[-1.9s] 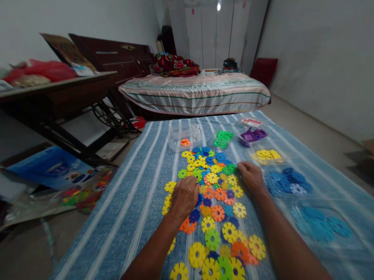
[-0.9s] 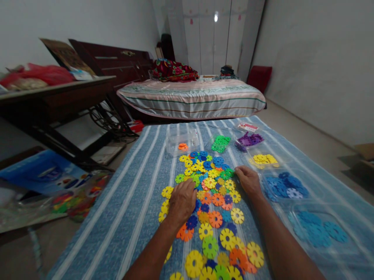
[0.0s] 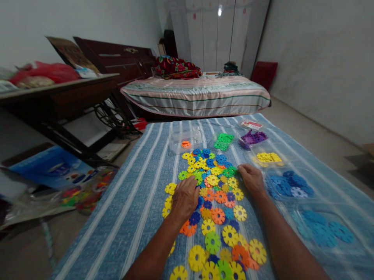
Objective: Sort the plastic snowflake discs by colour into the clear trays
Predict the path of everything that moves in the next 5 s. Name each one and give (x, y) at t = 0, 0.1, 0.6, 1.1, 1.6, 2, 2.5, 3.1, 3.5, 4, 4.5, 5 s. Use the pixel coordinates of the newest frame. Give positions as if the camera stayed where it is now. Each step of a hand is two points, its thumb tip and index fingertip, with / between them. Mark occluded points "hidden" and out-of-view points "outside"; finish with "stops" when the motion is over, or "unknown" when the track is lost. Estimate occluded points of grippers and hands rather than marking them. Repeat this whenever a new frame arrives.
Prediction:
lime green snowflake disc: (198, 177) (198, 177) (198, 177) (198, 177) (198, 177) (199, 178) (198, 180) (198, 183) (199, 182) (198, 184) stops
left hand: (196, 187)/(198, 184) (196, 187)/(198, 184) (197, 188)/(198, 183) (197, 187)/(199, 181) (197, 186)/(199, 181) (197, 185)/(199, 182) (198, 185)/(198, 183) (201, 186)/(198, 186) (200, 186)/(198, 185) (201, 187)/(197, 189) (200, 187)/(197, 190) (200, 188)/(197, 192)

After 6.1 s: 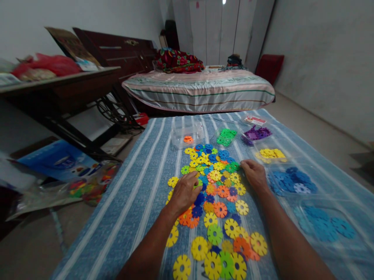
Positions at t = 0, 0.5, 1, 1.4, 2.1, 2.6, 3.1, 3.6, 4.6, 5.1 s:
lime green snowflake disc: (185, 170) (185, 170) (185, 170) (185, 170) (185, 170) (185, 170) (185, 170) (185, 169) (167, 170) (168, 168)
left hand: (200, 186)/(198, 190) (197, 190)/(199, 191) (198, 189)/(198, 191) (198, 188)/(199, 188) (195, 180)/(198, 175) (178, 172)/(179, 168) (176, 169)/(175, 165) (186, 173)/(187, 166) (165, 165)/(161, 161) (187, 169)/(188, 168)

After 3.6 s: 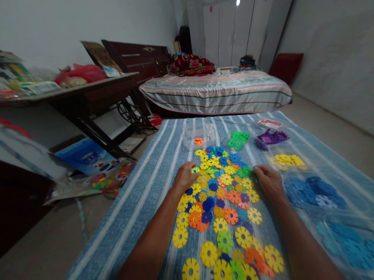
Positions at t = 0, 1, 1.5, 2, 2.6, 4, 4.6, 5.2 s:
lime green snowflake disc: (195, 170) (179, 169) stops
lime green snowflake disc: (225, 241) (225, 241) (225, 241) (225, 241) hidden (177, 171) (174, 171) (174, 171)
lime green snowflake disc: (237, 271) (237, 271) (237, 271) (237, 271) (237, 271) (237, 271) (242, 271) (235, 240)
left hand: (196, 174)/(198, 167) (177, 165)/(173, 160) (197, 170)/(198, 169) (208, 182)/(206, 185) unknown

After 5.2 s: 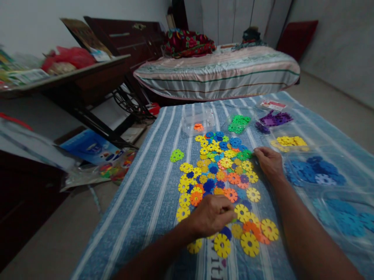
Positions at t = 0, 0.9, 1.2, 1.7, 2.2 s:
lime green snowflake disc: (232, 215) (168, 155) stops
left hand: (234, 215)/(230, 221) (167, 157)/(167, 155) (170, 158)/(170, 157) (227, 171)/(226, 158) (232, 195)/(234, 187)

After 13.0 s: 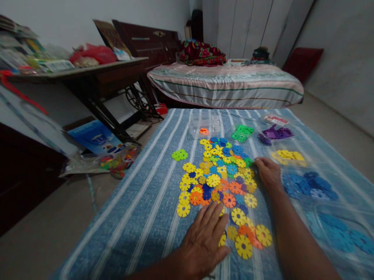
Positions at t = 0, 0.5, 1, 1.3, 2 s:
yellow snowflake disc: (221, 240) (221, 212) (219, 207) stops
left hand: (225, 248)/(228, 219) (225, 194)/(230, 187) (209, 182)/(212, 174) (210, 181)/(211, 169) (224, 174)/(227, 167)

